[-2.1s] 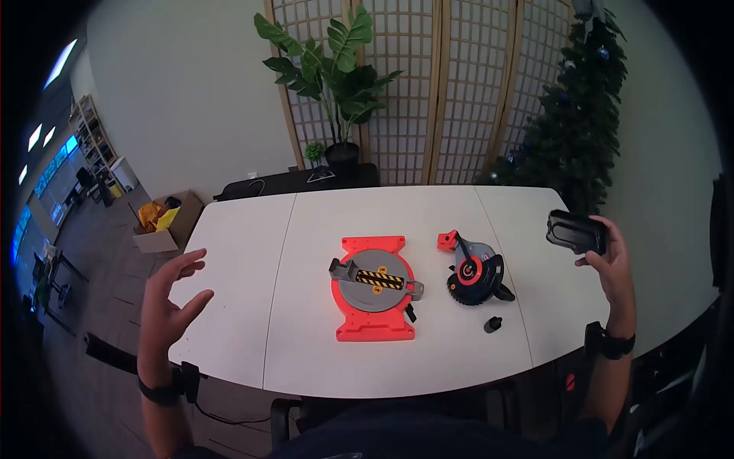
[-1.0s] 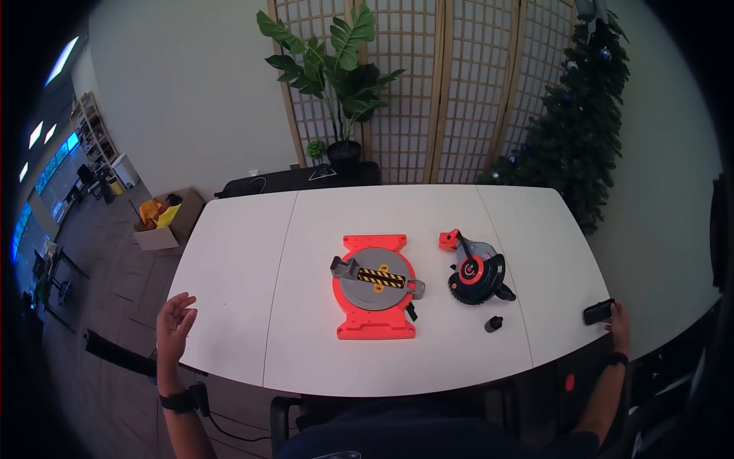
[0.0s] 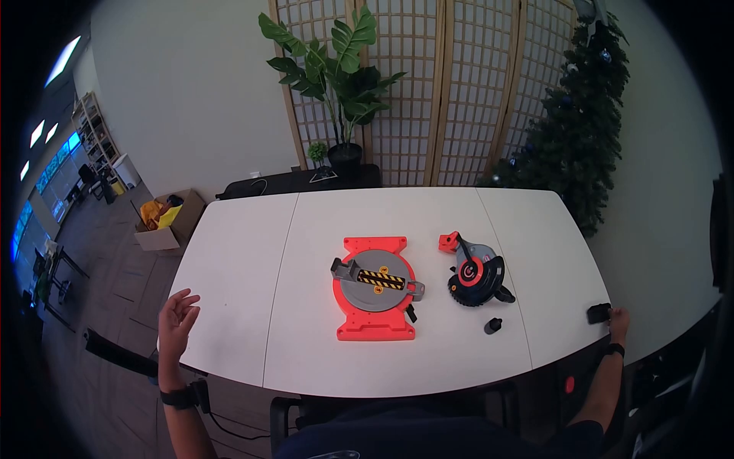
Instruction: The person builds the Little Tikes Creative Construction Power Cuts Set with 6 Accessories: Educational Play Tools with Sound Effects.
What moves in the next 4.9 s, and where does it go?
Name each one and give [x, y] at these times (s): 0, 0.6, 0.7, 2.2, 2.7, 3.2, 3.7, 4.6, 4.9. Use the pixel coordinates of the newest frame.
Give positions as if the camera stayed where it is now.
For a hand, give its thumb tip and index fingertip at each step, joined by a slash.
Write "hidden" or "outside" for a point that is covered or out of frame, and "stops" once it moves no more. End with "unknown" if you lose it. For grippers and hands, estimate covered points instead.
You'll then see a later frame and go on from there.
black, gray and orange toy saw head: [476, 272] [476, 272] [476, 272] [476, 272] [475, 272] [476, 267] [477, 227] [470, 238] [472, 236]
left hand: [196, 307]/[188, 288] [196, 308]/[188, 288] [196, 308]/[188, 288] [337, 287]/[342, 251] [350, 296]/[349, 258] [349, 281]/[343, 252] [354, 277]/[341, 255] [355, 265]/[348, 250] [365, 276]/[363, 247]
right hand: [610, 305]/[612, 307] [609, 306]/[609, 308] [609, 307]/[609, 309] [453, 288]/[462, 278] [475, 274]/[495, 249] [481, 260]/[488, 246] [487, 219]/[489, 201] [473, 225]/[474, 208] [433, 286]/[431, 278]

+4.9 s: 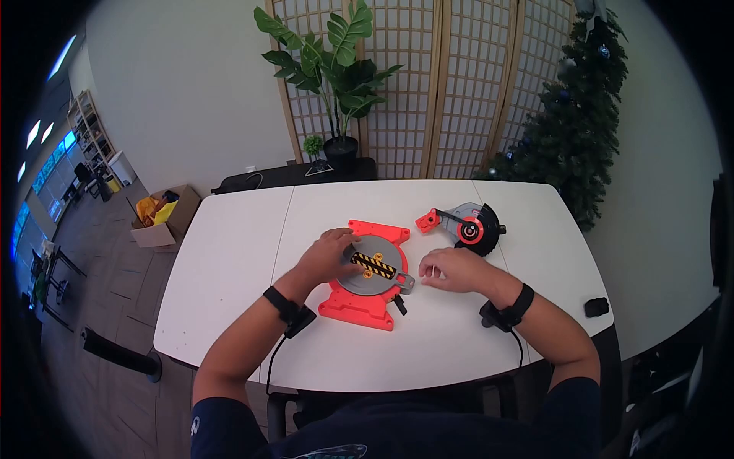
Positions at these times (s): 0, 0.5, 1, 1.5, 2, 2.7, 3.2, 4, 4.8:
flat black plastic fence piece: [399, 304] [399, 304] [400, 307] hidden hidden [394, 298] [398, 296] [398, 292] [433, 278]
left hand: [359, 267]/[357, 238] [358, 298]/[367, 253] [354, 298]/[368, 254] [354, 298]/[368, 254] [358, 295]/[357, 258] [335, 315]/[328, 288] [350, 296]/[342, 271] [348, 244]/[328, 244] [348, 245]/[336, 233]
right hand: [428, 277]/[426, 269] [415, 317]/[401, 301] [406, 318]/[400, 303] [408, 303]/[405, 300] [407, 299]/[405, 298] [406, 300]/[406, 298] [410, 297]/[410, 295] [407, 294]/[410, 294] [449, 265]/[445, 260]

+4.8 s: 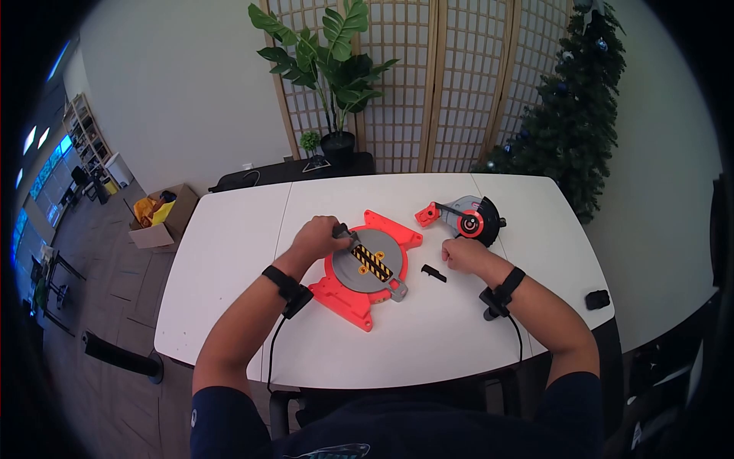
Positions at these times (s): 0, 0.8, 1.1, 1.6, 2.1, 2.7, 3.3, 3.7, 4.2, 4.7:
small black cylindrical knob: [489, 314] [489, 314] [490, 311] [496, 265] [495, 260] [483, 269] [469, 280] [445, 239] [436, 235] [442, 234]
right hand: [450, 259]/[446, 255] [469, 285]/[469, 265] [495, 319]/[490, 294] [500, 272]/[494, 261] [496, 262]/[496, 250] [440, 280]/[444, 265] [465, 291]/[470, 276] [445, 245]/[447, 231] [438, 237]/[439, 222] [440, 271]/[442, 259]

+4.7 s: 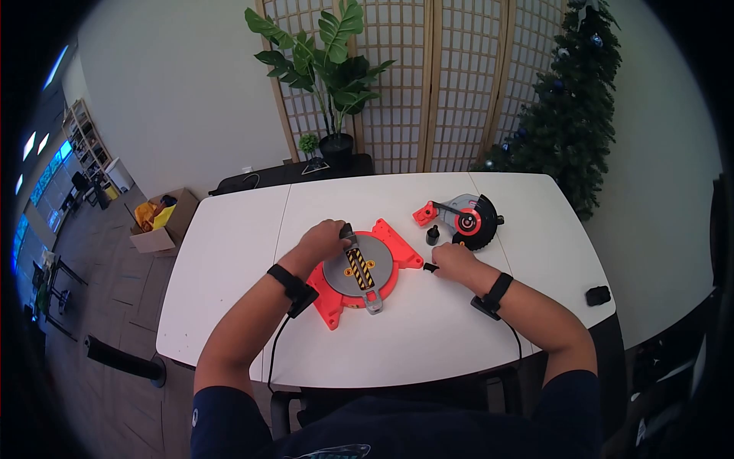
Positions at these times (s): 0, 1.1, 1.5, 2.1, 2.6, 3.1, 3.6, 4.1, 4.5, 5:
orange toy miter saw base with gray turntable: [358, 269] [380, 274] [382, 273] [383, 273] [382, 273] [382, 272] [383, 273] [382, 271] stops
flat black plastic fence piece: [432, 269] [416, 262] [416, 260] [416, 261] [415, 261] [400, 257] [385, 273] [390, 270] stops
left hand: [348, 241]/[341, 230] [383, 243]/[390, 225] [384, 243]/[389, 225] [368, 268]/[361, 228] [357, 302]/[354, 247] [357, 302]/[354, 247] [359, 302]/[355, 248] [357, 300]/[356, 247] [358, 293]/[353, 244] [357, 289]/[355, 242]
right hand: [438, 271]/[439, 259] [426, 295]/[416, 249] [427, 295]/[417, 251] [426, 292]/[418, 252] [413, 292]/[417, 251] [400, 259]/[407, 258] [388, 273]/[385, 263] [417, 290]/[412, 244] [416, 282]/[411, 238] [416, 283]/[411, 239]

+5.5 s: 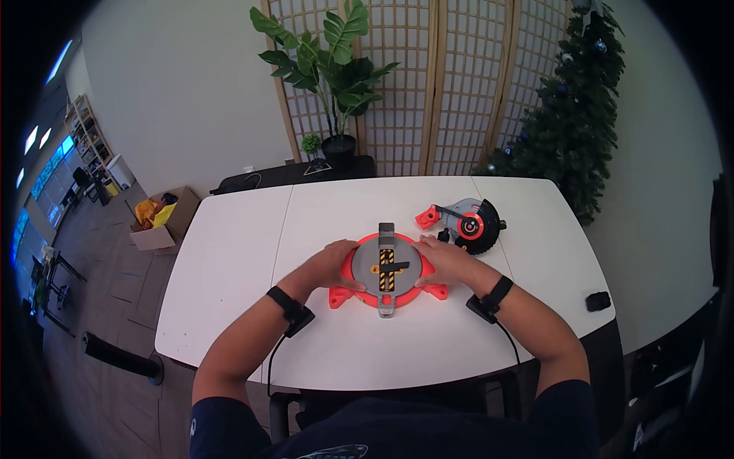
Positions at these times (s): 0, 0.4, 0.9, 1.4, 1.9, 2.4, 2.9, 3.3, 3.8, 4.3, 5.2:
flat black plastic fence piece: [395, 266] [394, 267] [395, 266] [394, 266] [394, 266] [395, 266] [393, 266] [389, 258] [389, 253] [357, 252] [320, 246]
left hand: [361, 290]/[358, 244] [361, 291]/[358, 244] [361, 292]/[357, 244] [361, 291]/[357, 244] [362, 291]/[357, 244] [362, 291]/[356, 244] [365, 277]/[351, 237] [368, 259]/[361, 242] [381, 256]/[385, 249] [349, 253]/[348, 248] [319, 244]/[317, 244]
right hand: [420, 284]/[415, 240] [421, 283]/[414, 241] [421, 284]/[415, 241] [420, 285]/[414, 241] [420, 286]/[414, 240] [419, 285]/[413, 240] [402, 273]/[400, 259] [398, 264]/[399, 256] [396, 261]/[397, 248] [449, 253]/[450, 247] [456, 265]/[459, 257]

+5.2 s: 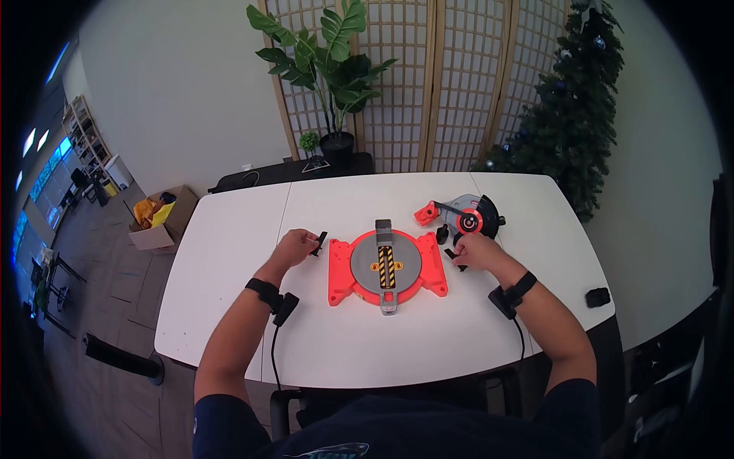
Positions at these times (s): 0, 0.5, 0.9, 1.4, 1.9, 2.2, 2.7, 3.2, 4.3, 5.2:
flat black plastic fence piece: [455, 259] [443, 241] [428, 240] [430, 244] [430, 244] [430, 245] [426, 245] [417, 249] stops
left hand: [317, 241]/[315, 241] [325, 245]/[318, 237] [362, 292]/[357, 239] [365, 295]/[360, 238] [364, 294]/[359, 239] [364, 294]/[359, 240] [362, 298]/[359, 241] [359, 302]/[360, 241] [358, 298]/[359, 243] [317, 252]/[311, 246]
right hand: [455, 261]/[458, 253] [445, 239]/[441, 240] [434, 238]/[431, 237] [431, 241]/[431, 240] [431, 241]/[431, 242] [431, 243]/[432, 243] [433, 244]/[432, 243] [429, 246]/[423, 240] [429, 250]/[425, 247] [429, 252]/[425, 246]

